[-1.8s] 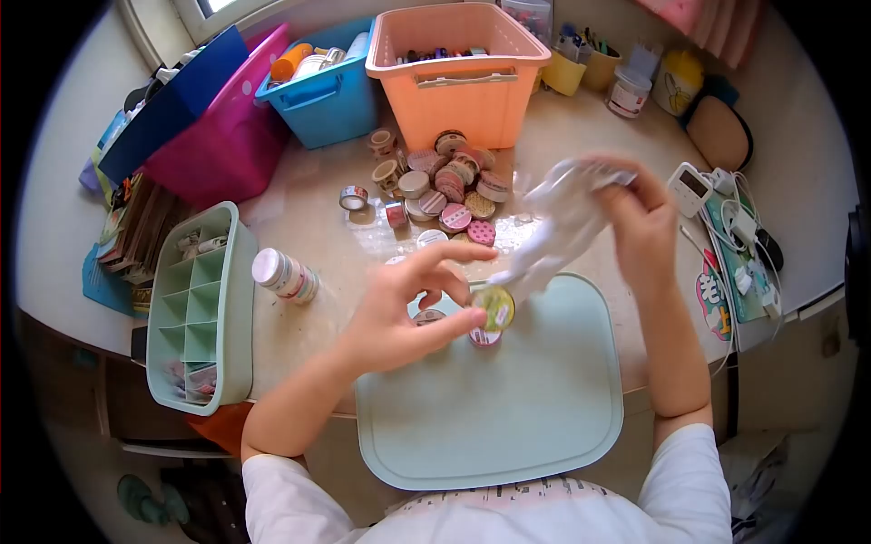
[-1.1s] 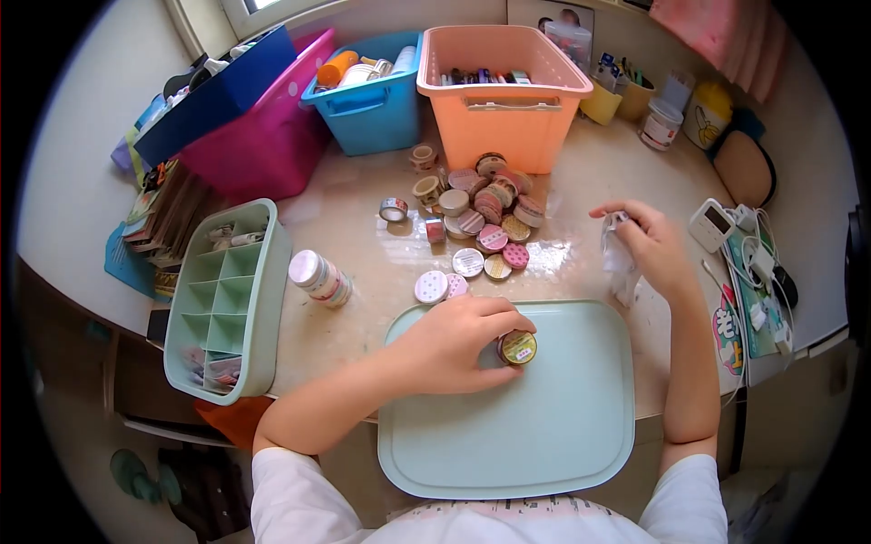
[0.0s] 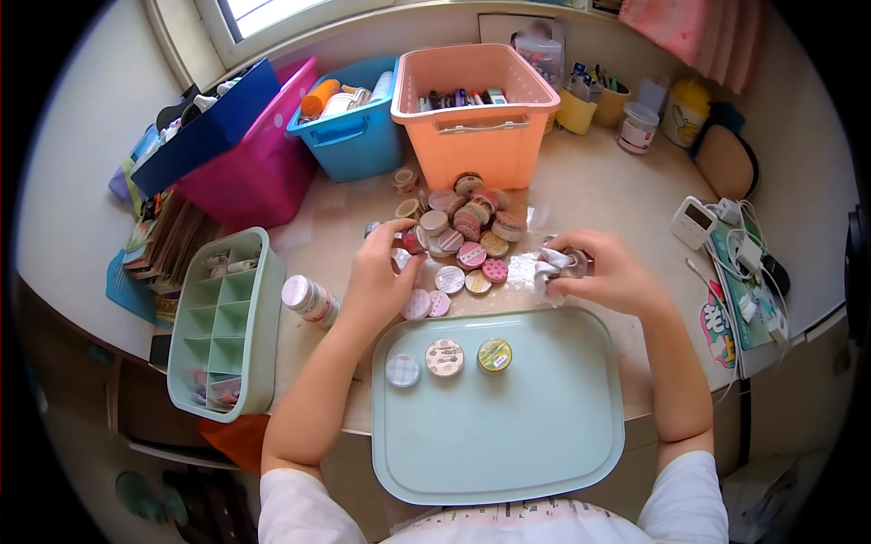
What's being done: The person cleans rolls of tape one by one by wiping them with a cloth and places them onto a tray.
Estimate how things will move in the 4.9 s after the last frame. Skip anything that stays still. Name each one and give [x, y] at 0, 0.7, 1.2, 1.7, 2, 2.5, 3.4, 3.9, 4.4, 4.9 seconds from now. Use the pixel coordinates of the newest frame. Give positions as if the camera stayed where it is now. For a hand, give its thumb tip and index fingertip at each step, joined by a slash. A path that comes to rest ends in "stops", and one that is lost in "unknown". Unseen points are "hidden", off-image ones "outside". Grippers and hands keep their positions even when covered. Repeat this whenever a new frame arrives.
white cloth: [557, 269] [492, 303] [538, 269] [529, 285] [542, 265] [500, 316] [513, 294] [493, 297] [515, 299] [517, 297]
red and green tape roll with white label: [411, 241] [443, 268] [476, 296] [445, 272] [462, 269] [476, 304] [488, 306] [480, 306] [487, 298] [487, 300]
left hand: [418, 261]/[410, 225] [481, 331]/[480, 282] [477, 324]/[467, 271] [457, 303]/[447, 241] [443, 283]/[454, 242] [474, 322]/[481, 278] [465, 320]/[469, 295] [481, 331]/[470, 294] [478, 328]/[471, 286] [479, 323]/[466, 283]
right hand: [561, 285]/[551, 256] [497, 339]/[490, 318] [559, 259]/[549, 235] [523, 294]/[518, 266] [530, 283]/[537, 232] [528, 317]/[505, 300] [504, 319]/[497, 273] [517, 314]/[495, 284] [513, 319]/[502, 276] [507, 319]/[500, 272]

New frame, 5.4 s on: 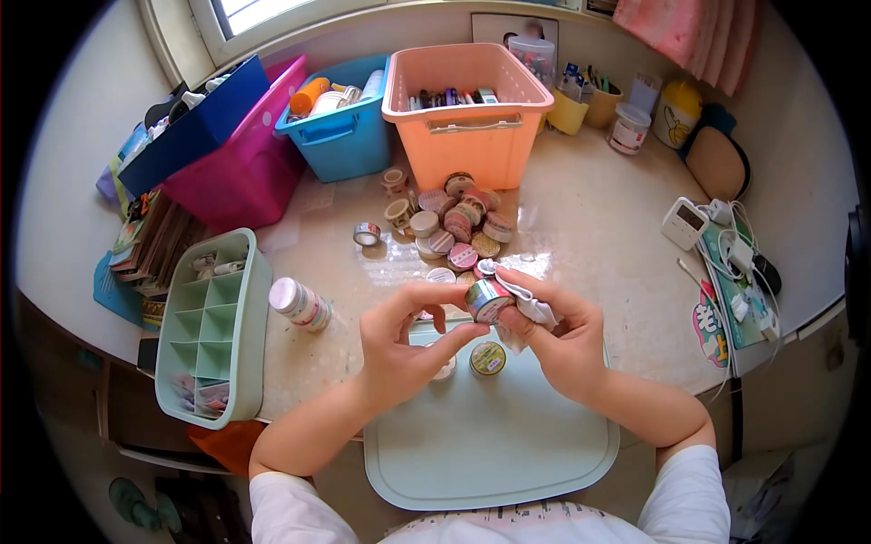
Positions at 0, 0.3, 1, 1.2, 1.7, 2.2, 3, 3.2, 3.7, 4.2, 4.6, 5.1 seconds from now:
white cloth: [521, 299] [509, 305] [520, 303] [504, 311] [508, 311] [506, 304] [568, 267] [568, 316] [550, 348] [550, 346] [551, 344] [535, 243]
yellow-green tape roll: [487, 358] [487, 358] [487, 358] [487, 358] [487, 358] [487, 358] [487, 358] [485, 369] [473, 356] [384, 269] stops
red and green tape roll with white label: [487, 301] [483, 302] [488, 300] [480, 306] [481, 305] [482, 310] [491, 354] [490, 356] [476, 340] [383, 252] stops
left hand: [481, 336]/[465, 286] [469, 315]/[476, 280] [477, 326]/[466, 271] [467, 324]/[474, 293] [462, 320]/[475, 289] [468, 329]/[471, 291] [487, 385]/[501, 326] [487, 388]/[502, 334] [482, 376]/[487, 329] [403, 282]/[379, 250] [400, 287]/[380, 251] [404, 283]/[393, 243]
right hand: [501, 322]/[497, 272] [502, 320]/[491, 278] [503, 325]/[496, 270] [503, 327]/[489, 288] [501, 329]/[487, 288] [509, 322]/[489, 283] [541, 252]/[543, 256] [546, 340]/[544, 323] [535, 379]/[534, 351] [527, 372]/[533, 350] [529, 368]/[534, 347] [520, 252]/[524, 221]

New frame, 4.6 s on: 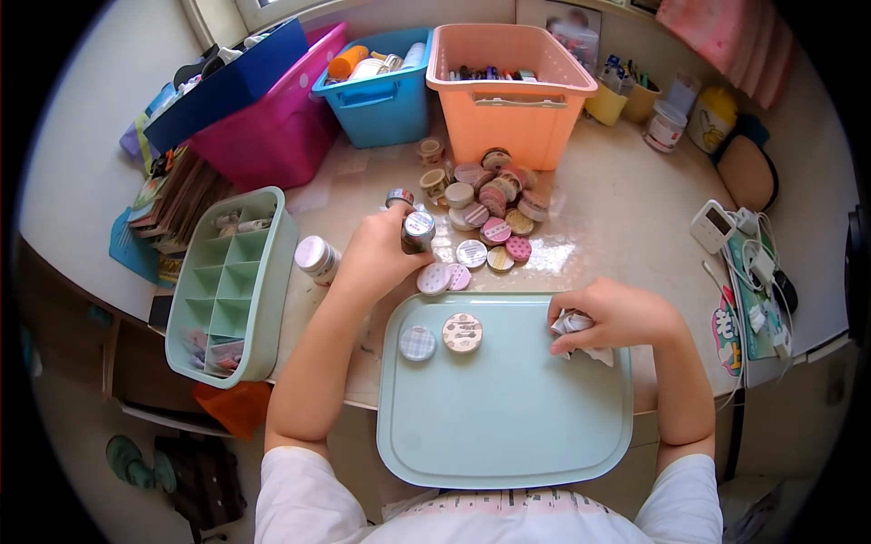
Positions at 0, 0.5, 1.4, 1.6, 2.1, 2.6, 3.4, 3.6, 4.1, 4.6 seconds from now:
white cloth: [576, 328] [566, 227] [595, 237] [596, 238] [597, 226] stops
yellow-green tape roll: [418, 238] [421, 235] [407, 246] [406, 249] [377, 377] [406, 357] [407, 352] [406, 348] [311, 318] [310, 304]
red and green tape roll with white label: [419, 226] [419, 224] [405, 232] [405, 235] [364, 370] [395, 350] [396, 344] [395, 341] [300, 310] [300, 297]
small pink tape roll: hidden hidden hidden hidden [388, 380] [414, 359] [415, 358] [415, 353] [321, 325] [321, 312]
left hand: [430, 256]/[412, 218] [436, 251]/[428, 210] [414, 262]/[405, 214] [415, 270]/[403, 223] [391, 393]/[378, 354] [414, 369]/[404, 329] [416, 380]/[368, 316] [425, 366]/[380, 308] [337, 333]/[306, 311] [333, 334]/[294, 311]
right hand: [553, 350]/[560, 328] [554, 232]/[560, 202] [568, 225]/[576, 208] [567, 226]/[572, 212] [509, 336]/[497, 303] [499, 364]/[476, 310] [540, 272]/[536, 247] [524, 294]/[517, 261] [530, 288]/[523, 261] [510, 327]/[504, 294]

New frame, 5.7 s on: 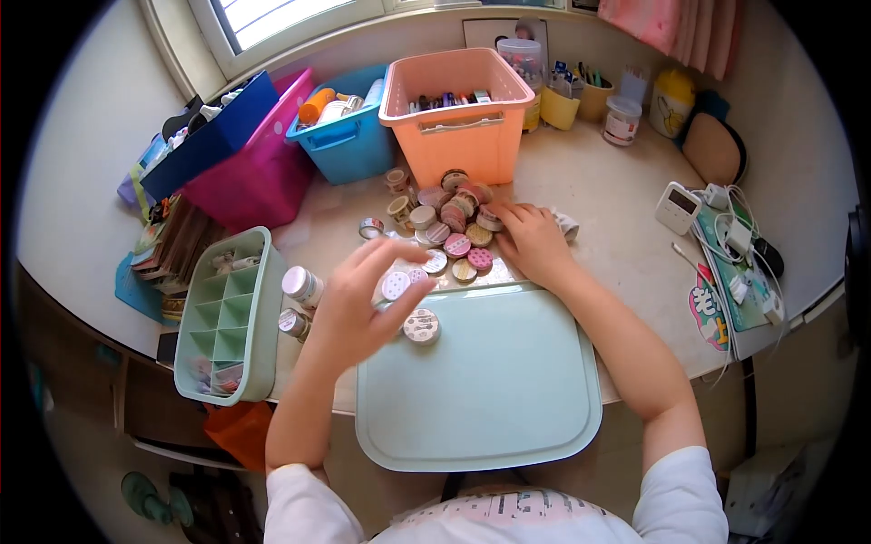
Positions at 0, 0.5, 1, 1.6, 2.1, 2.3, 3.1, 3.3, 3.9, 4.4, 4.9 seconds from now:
white cloth: [565, 226] [565, 226] [565, 226] [565, 226] [559, 244] [556, 206] [489, 296] [517, 261] [492, 293] [498, 300] [517, 283]
wide pink patterned tape roll: [491, 215] [512, 227] [511, 237] [468, 276] [426, 231] [433, 227] [461, 252] [462, 253] [451, 276] [459, 273] [469, 267]
white tape roll: [489, 224] [511, 240] [510, 250] [505, 238] stops
left hand: [431, 282]/[421, 260] [400, 272]/[385, 251] [411, 283]/[398, 254] [457, 305]/[467, 249] [418, 244]/[428, 211] [425, 243]/[440, 204] [454, 277]/[468, 232] [453, 273]/[464, 230] [466, 309]/[428, 215] [469, 307]/[422, 205] [464, 296]/[424, 207]
right hand: [503, 238]/[494, 210] [528, 249]/[520, 230] [513, 258]/[515, 215] [471, 326]/[475, 247] [558, 245]/[550, 231] [542, 215]/[535, 189] [506, 286]/[480, 259] [521, 265]/[501, 237] [495, 294]/[471, 262] [495, 304]/[480, 278] [485, 283]/[492, 253]

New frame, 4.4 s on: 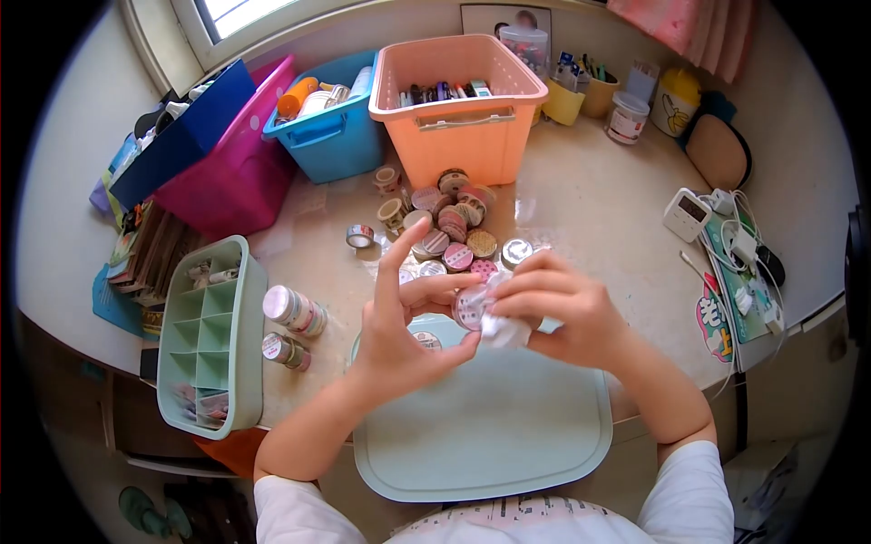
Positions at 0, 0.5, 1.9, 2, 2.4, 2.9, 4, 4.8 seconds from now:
white cloth: [505, 320] [526, 301] [536, 323] [534, 321] [534, 316] [534, 315] [528, 278] [525, 252]
wide pink patterned tape roll: [474, 307] [483, 297] [484, 312] [485, 307] [482, 303] [484, 301] [407, 355] [419, 349]
left hand: [480, 338]/[426, 222] [476, 328]/[431, 228] [479, 331]/[473, 297] [475, 334]/[468, 304] [478, 318]/[471, 282] [483, 326]/[473, 279] [404, 371]/[425, 315] [417, 383]/[432, 333]
right hand: [508, 332]/[494, 308] [498, 312]/[507, 277] [504, 342]/[519, 310] [505, 339]/[518, 306] [507, 333]/[514, 300] [509, 328]/[517, 299] [517, 282]/[524, 261] [530, 259]/[522, 236]

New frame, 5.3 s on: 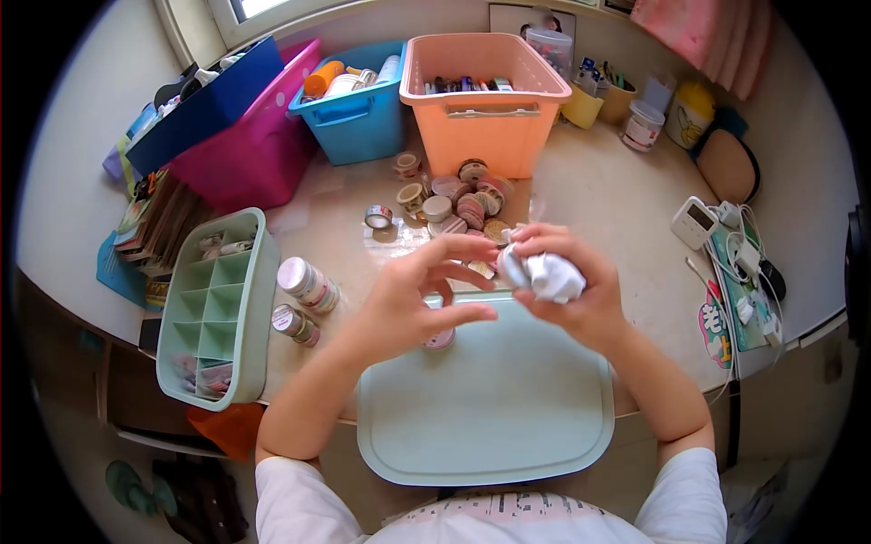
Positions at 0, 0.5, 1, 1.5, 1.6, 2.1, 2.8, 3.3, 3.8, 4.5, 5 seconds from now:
white cloth: [551, 275] [590, 254] [520, 301] [503, 299] [521, 306] [536, 275] [511, 320] [533, 305] [553, 276] [541, 318] [557, 268]
white tape roll: [512, 267] [490, 287] [488, 300] [482, 299] [493, 294] [474, 273] [479, 300] [489, 300] [502, 279] [503, 295] [521, 325]
left hand: [488, 316]/[489, 247] [487, 327]/[483, 261] [483, 335]/[482, 275] [485, 320]/[484, 274] [487, 320]/[485, 273] [481, 301]/[480, 245] [484, 327]/[484, 278] [494, 323]/[512, 270] [473, 302]/[473, 279] [489, 308]/[483, 288] [499, 330]/[506, 312]
right hand: [514, 300]/[518, 247] [574, 267]/[577, 211] [529, 323]/[504, 307] [515, 332]/[498, 333] [534, 322]/[521, 321] [536, 283]/[541, 237] [518, 327]/[499, 317] [505, 313]/[505, 276] [545, 285]/[563, 262] [528, 336]/[532, 307] [548, 274]/[550, 218]

